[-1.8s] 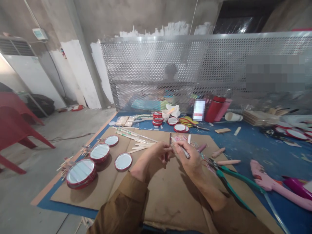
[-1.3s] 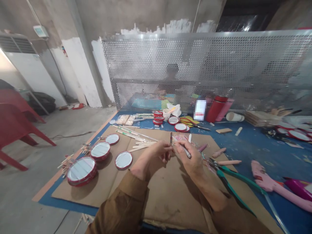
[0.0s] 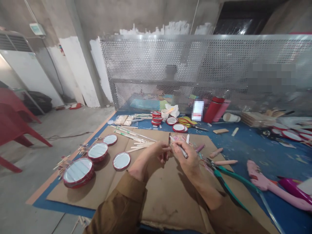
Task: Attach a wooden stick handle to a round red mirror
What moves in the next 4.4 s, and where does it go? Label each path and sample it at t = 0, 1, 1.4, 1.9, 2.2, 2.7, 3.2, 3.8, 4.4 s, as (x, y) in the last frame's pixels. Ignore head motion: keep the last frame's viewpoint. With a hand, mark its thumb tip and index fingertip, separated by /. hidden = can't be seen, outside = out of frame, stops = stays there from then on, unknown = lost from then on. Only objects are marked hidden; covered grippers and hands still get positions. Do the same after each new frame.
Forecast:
right hand: (175, 145)/(172, 145) (175, 144)/(173, 145) (174, 145)/(172, 146) (175, 144)/(172, 146) (174, 145)/(172, 147) (176, 144)/(174, 145) (179, 143)/(177, 144) (178, 143)/(176, 150) (176, 144)/(175, 150)

